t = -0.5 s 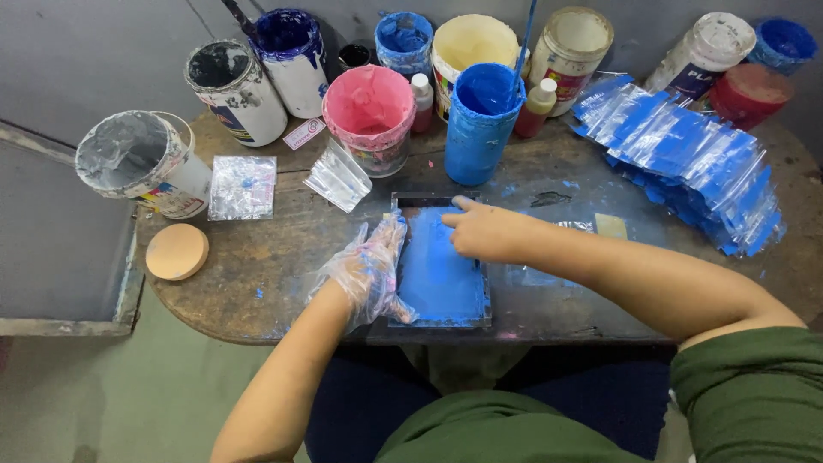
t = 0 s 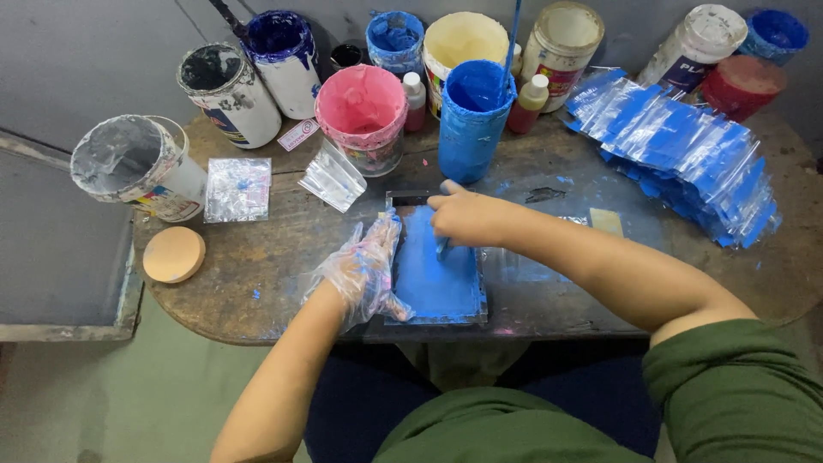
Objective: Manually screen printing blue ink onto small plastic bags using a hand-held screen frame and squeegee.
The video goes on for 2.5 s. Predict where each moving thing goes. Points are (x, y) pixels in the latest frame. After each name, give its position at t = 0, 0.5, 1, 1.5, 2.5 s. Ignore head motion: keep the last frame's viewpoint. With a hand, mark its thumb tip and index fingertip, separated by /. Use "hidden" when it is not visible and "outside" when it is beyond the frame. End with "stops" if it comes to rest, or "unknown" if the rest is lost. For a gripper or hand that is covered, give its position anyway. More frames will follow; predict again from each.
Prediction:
small blue ink-covered squeegee: (441, 243) (450, 269) (432, 288) (433, 233) (444, 237)
left hand: (404, 328)/(398, 230) (403, 325)/(396, 231) (403, 321)/(401, 232) (402, 301)/(405, 230) (406, 323)/(399, 235)
right hand: (458, 241)/(450, 239) (466, 272)/(460, 264) (436, 286)/(441, 275) (436, 229)/(440, 218) (446, 230)/(453, 230)

